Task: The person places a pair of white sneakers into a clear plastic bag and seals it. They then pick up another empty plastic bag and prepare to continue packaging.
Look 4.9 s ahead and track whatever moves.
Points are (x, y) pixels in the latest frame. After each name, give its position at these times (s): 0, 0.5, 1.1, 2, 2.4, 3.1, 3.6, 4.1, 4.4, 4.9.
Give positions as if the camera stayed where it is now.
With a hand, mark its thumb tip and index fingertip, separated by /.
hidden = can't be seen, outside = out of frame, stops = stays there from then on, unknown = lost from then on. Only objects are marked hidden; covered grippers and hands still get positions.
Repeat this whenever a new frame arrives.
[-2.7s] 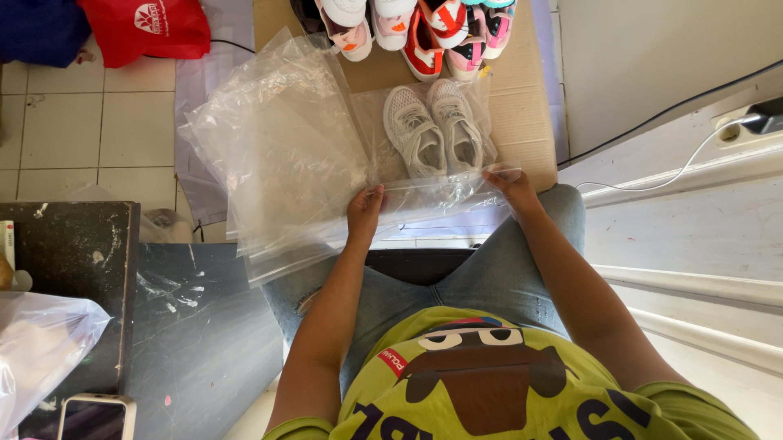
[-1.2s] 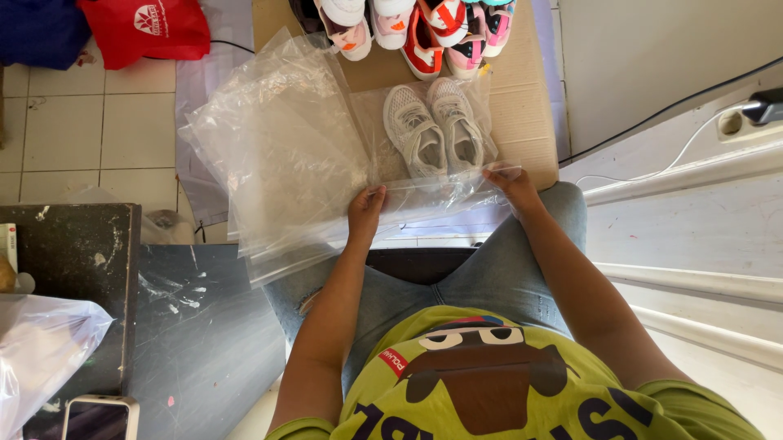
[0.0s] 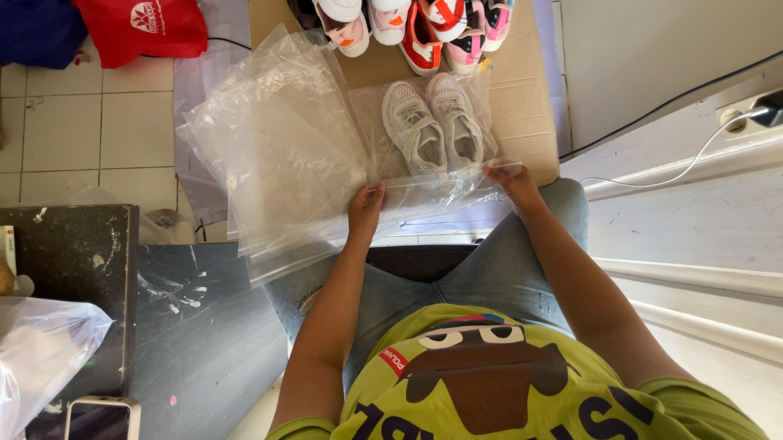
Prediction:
right hand: (478, 168)/(486, 168) (477, 168)/(485, 165) (477, 169)/(484, 168) (477, 168)/(484, 168) (478, 168)/(485, 167) (478, 168)/(485, 167) (479, 168)/(486, 167) (485, 162)/(493, 162) (484, 163)/(492, 166) (492, 153)/(492, 163)

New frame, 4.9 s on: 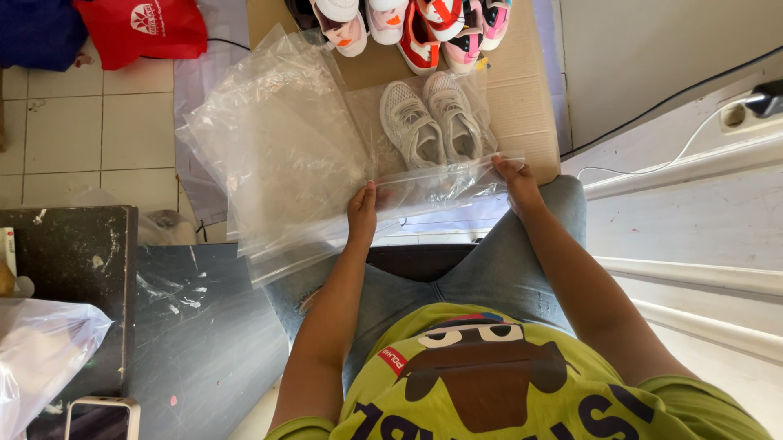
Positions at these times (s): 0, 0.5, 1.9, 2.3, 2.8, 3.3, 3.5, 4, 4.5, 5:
left hand: (373, 181)/(387, 191) (384, 185)/(385, 189) (385, 187)/(387, 187) (385, 187)/(387, 185) (385, 187)/(386, 186) (386, 187)/(387, 186) (383, 185)/(386, 189) (390, 187)/(390, 190) stops
right hand: (489, 152)/(490, 162) (517, 150)/(503, 160) (505, 142)/(495, 163) (503, 145)/(493, 165) (503, 143)/(492, 164) (502, 144)/(494, 165) (497, 147)/(494, 163) (484, 163)/(490, 165) stops

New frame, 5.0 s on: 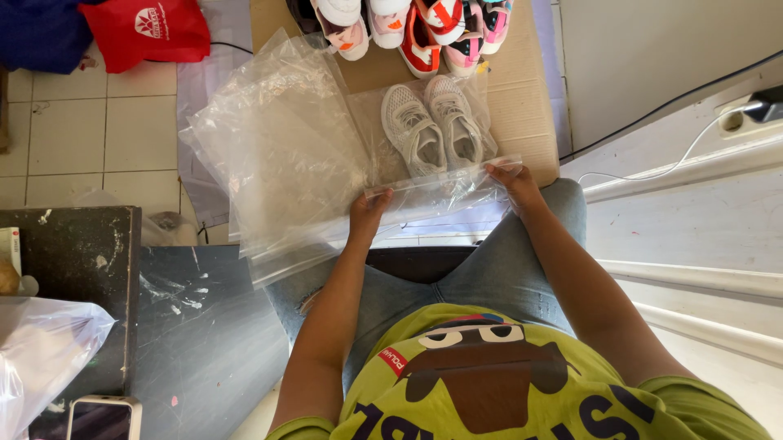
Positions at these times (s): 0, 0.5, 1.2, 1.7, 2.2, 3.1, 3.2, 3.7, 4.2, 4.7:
left hand: (393, 191)/(390, 188) (391, 190)/(391, 190) (374, 183)/(391, 193) (377, 184)/(384, 197) (391, 193)/(389, 192) stops
right hand: (480, 166)/(490, 171) (480, 165)/(488, 167) (499, 151)/(492, 162) (496, 152)/(491, 163) (490, 160)/(520, 142) (398, 188)/(398, 184) (399, 187)/(398, 184) (401, 191)/(399, 186) (401, 192)/(399, 187) (398, 197)/(397, 188)

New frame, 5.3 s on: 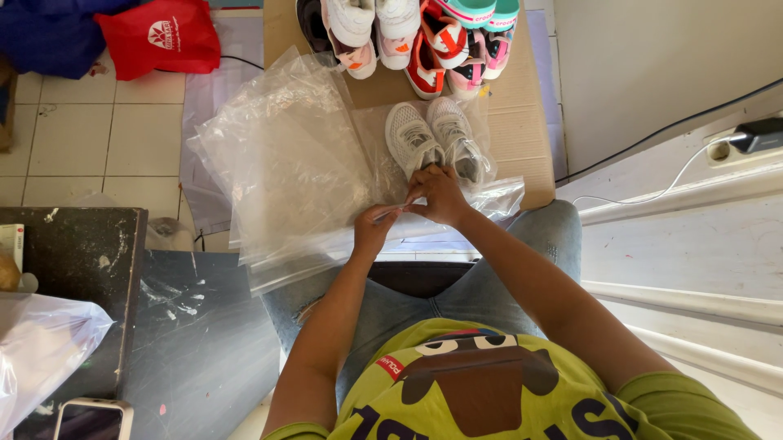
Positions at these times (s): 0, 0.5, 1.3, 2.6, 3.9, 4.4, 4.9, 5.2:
left hand: (401, 212)/(399, 206) (402, 210)/(400, 204) (394, 204)/(399, 201) (399, 207)/(397, 203) (409, 219)/(409, 214) (424, 229)/(428, 222) (419, 225)/(417, 221) (419, 224)/(418, 222)
right hand: (408, 210)/(407, 206) (407, 209)/(408, 206) (407, 207)/(408, 203) (412, 205)/(413, 201) (434, 220)/(434, 217) (433, 226)/(432, 224) stops

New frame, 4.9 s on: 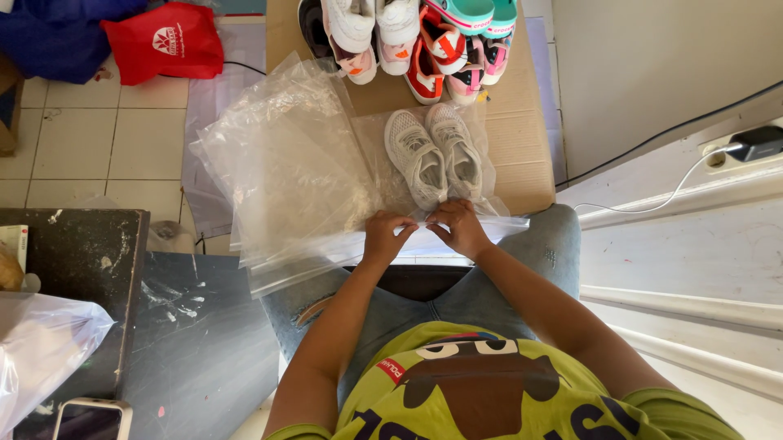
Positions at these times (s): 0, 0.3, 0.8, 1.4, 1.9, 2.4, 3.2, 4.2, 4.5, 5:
left hand: (416, 226)/(414, 222) (415, 225)/(415, 223) (416, 228)/(416, 226) (416, 226)/(417, 225) (416, 226)/(416, 224) (418, 229)/(418, 227) (416, 228)/(417, 224) (407, 215)/(408, 214) (403, 212)/(408, 210) (394, 207)/(397, 202)
right hand: (427, 227)/(428, 224) (426, 226)/(429, 224) (425, 227)/(429, 225) (425, 225)/(427, 225) (426, 226)/(427, 226) (424, 226)/(426, 225) (426, 227)/(425, 224) (433, 211)/(431, 211) stops

